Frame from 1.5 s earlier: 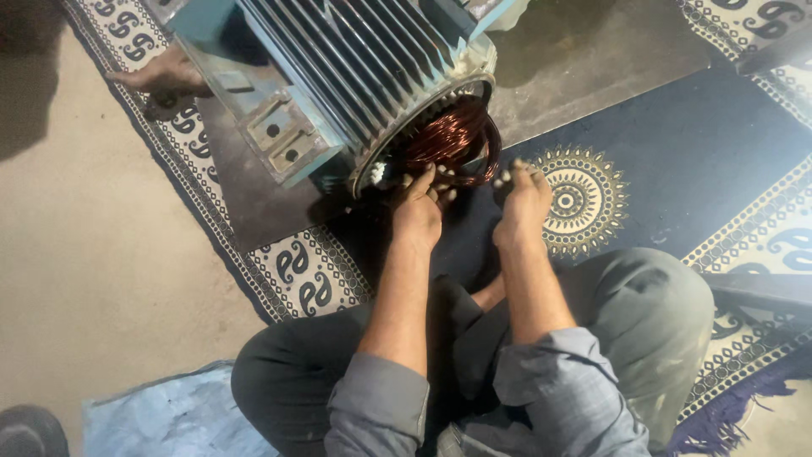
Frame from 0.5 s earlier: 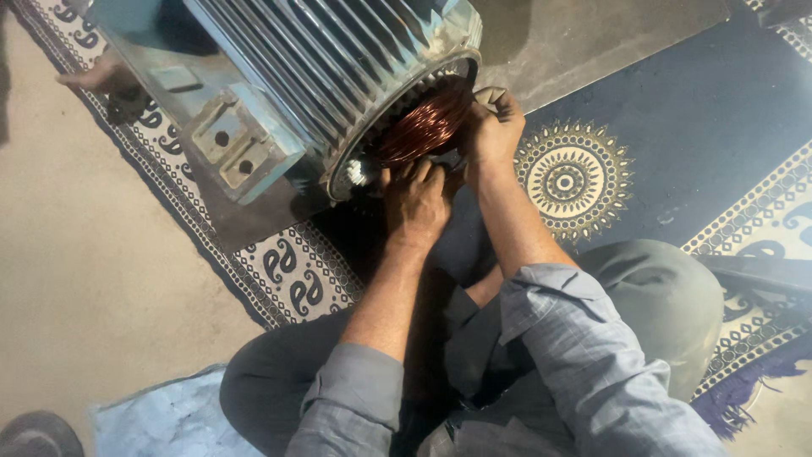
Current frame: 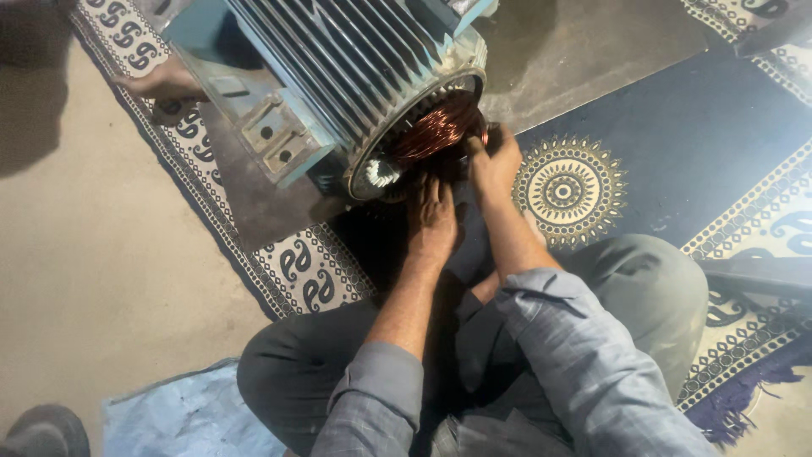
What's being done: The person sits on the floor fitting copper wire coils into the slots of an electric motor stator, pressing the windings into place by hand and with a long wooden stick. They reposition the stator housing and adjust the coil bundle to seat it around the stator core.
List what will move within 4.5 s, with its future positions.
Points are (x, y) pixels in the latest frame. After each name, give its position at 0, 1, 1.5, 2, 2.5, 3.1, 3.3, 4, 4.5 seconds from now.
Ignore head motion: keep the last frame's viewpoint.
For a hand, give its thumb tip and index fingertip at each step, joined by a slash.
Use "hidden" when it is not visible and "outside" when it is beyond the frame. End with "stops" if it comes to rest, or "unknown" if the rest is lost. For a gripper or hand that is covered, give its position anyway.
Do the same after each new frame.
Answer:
copper wire coil bundle: (439, 136) (500, 125) (470, 124) (443, 137) (495, 129) (459, 137) (449, 138) (455, 131) (457, 130)
left hand: (446, 199)/(445, 174) (465, 150)/(452, 152) (444, 169)/(444, 162) (423, 175)/(441, 159) (446, 177)/(463, 165) (447, 184)/(442, 179) (444, 190)/(432, 176) (471, 192)/(454, 158) (467, 189)/(460, 162)
right hand: (471, 132)/(481, 127) (491, 274)/(503, 271) (481, 289)/(492, 296) (455, 285)/(461, 276) (487, 274)/(489, 264) (469, 256)/(465, 245) (472, 235)/(472, 219) (489, 180)/(494, 157) (486, 181)/(487, 160)

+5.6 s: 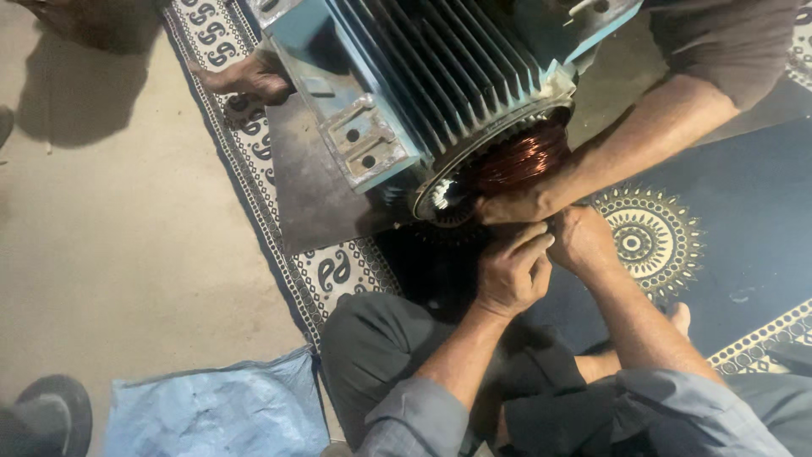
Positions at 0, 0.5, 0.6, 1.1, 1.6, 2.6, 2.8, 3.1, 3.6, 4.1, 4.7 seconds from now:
copper wire coil bundle: (520, 161) (510, 157) (511, 159) (511, 155) (518, 165) (506, 161) (501, 160) (507, 160) (513, 166) (514, 164) (500, 170)
left hand: (539, 250)/(544, 236) (486, 225)/(477, 221) (483, 225)/(475, 218) (503, 232)/(486, 213) (506, 221)/(488, 190) (526, 208)/(512, 178) (527, 200)/(510, 164) (533, 237)/(510, 193) (505, 226)/(478, 209) (496, 218)/(491, 203) (483, 183)/(466, 183)
right hand: (546, 229)/(553, 222) (560, 238)/(571, 205) (564, 240)/(576, 223) (520, 262)/(524, 259) (558, 222)/(567, 213) (552, 202)/(547, 190) (545, 200)/(543, 186) (536, 224)/(532, 197) (537, 222)/(531, 205) (526, 225)/(521, 201) (515, 239)/(524, 222)

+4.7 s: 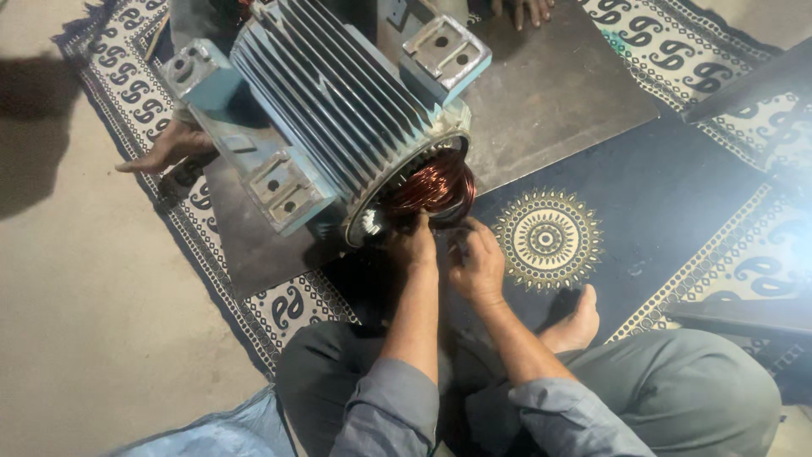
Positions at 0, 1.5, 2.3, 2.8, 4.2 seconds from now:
long wooden stick: (156, 39) hidden (482, 92) (524, 279) (596, 358)
left hand: (423, 202)/(408, 204) (178, 198)/(192, 203) (487, 77)/(473, 62) (580, 390)/(562, 376) (421, 211)/(406, 200)
right hand: (457, 249)/(461, 232) (445, 234)/(445, 237) (488, 219)/(475, 229) (461, 232)/(506, 182) (576, 292)/(533, 265)

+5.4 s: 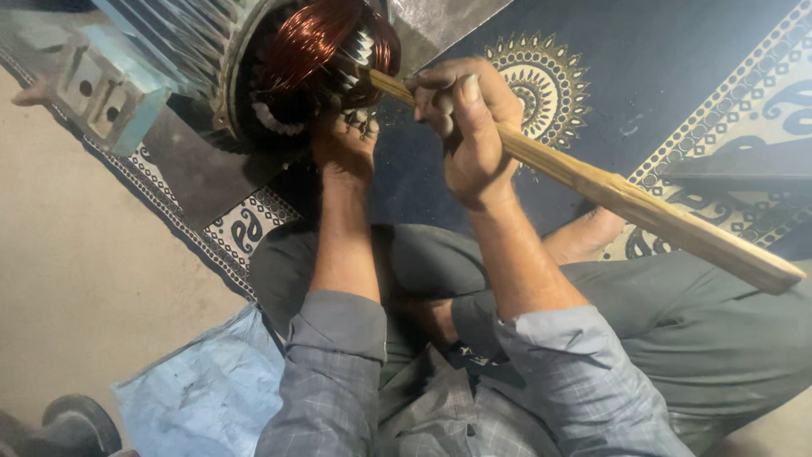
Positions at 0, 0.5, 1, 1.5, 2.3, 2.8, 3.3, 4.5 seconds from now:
copper wire coil bundle: (324, 48) (324, 48) (331, 47) (350, 51) (352, 60) (355, 59) (337, 59) (341, 51)
long wooden stick: (584, 179) (614, 160) (602, 257) (610, 167) (602, 189) (594, 195) (546, 159) (596, 212)
left hand: (328, 99)/(332, 93) (337, 95)/(342, 93) (340, 98)/(349, 106) (353, 88)/(363, 98) (353, 99)/(346, 98) (362, 99)/(356, 108) (341, 84)/(323, 93) (344, 91)/(338, 90)
right hand: (469, 83)/(424, 91) (478, 65)/(432, 101) (493, 169)/(455, 175) (567, 96)/(510, 137) (578, 128)/(509, 164) (707, 188)/(602, 199) (454, 59)/(416, 75) (494, 109)/(455, 136)

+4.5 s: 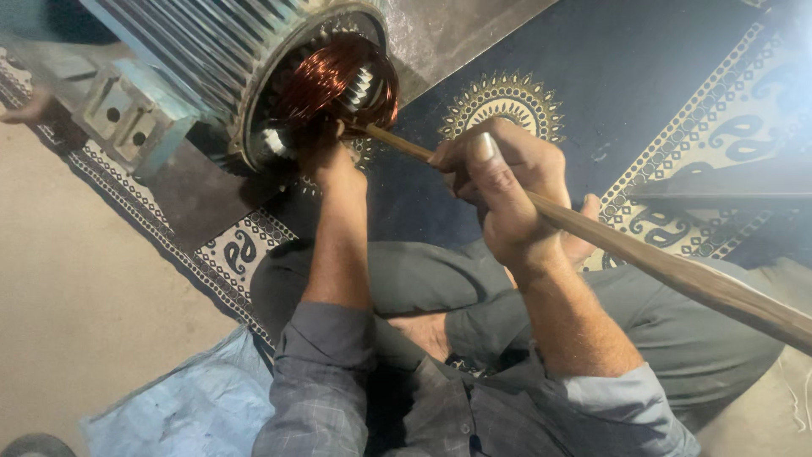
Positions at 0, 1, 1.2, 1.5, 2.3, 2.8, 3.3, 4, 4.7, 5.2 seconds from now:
copper wire coil bundle: (332, 83) (336, 85) (343, 85) (340, 83) (335, 82) (340, 83) (349, 84) (361, 92) (349, 87) (354, 89)
long wooden stick: (577, 225) (584, 183) (575, 184) (588, 217) (615, 213) (588, 201) (585, 258) (585, 225) (562, 187) (563, 255)
left hand: (335, 120)/(328, 118) (346, 114)/(324, 121) (351, 117)/(336, 124) (355, 120)/(349, 124) (353, 118)/(356, 130) (357, 121)/(340, 127) (353, 121)/(347, 128) (368, 119)/(369, 136) (355, 114)/(340, 130) (354, 124)/(351, 133)
right hand: (486, 136)/(449, 160) (519, 121)/(471, 144) (476, 107)/(440, 140) (495, 147)/(466, 183) (579, 168)/(509, 178) (446, 110)/(412, 140) (464, 171)/(445, 195) (523, 187)/(490, 208) (448, 106)/(419, 132) (483, 205)/(470, 228)

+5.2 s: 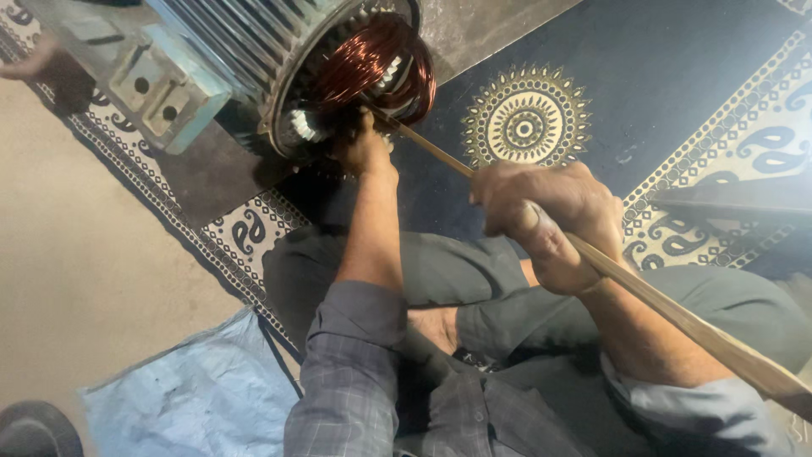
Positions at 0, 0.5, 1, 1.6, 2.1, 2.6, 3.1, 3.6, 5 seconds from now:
copper wire coil bundle: (370, 70) (379, 71) (358, 59) (342, 63) (345, 59) (354, 58) (346, 68) (324, 71) (291, 75)
long wooden stick: (599, 261) (598, 265) (614, 249) (518, 203) (595, 252) (610, 286) (590, 261) (536, 209) (542, 208)
left hand: (367, 107)/(363, 116) (376, 98)/(371, 110) (368, 93)/(357, 106) (362, 100)/(345, 112) (347, 100)/(350, 111) (356, 105)/(355, 110) (357, 110)/(354, 110) (358, 116)/(356, 113) (369, 116)/(353, 106)
right hand: (521, 205)/(498, 227) (545, 228)/(513, 243) (564, 172)/(508, 175) (418, 95)/(388, 102) (460, 143)/(437, 158) (550, 231)/(523, 249) (543, 191)/(496, 193) (403, 88)/(386, 103) (400, 75)/(373, 89)

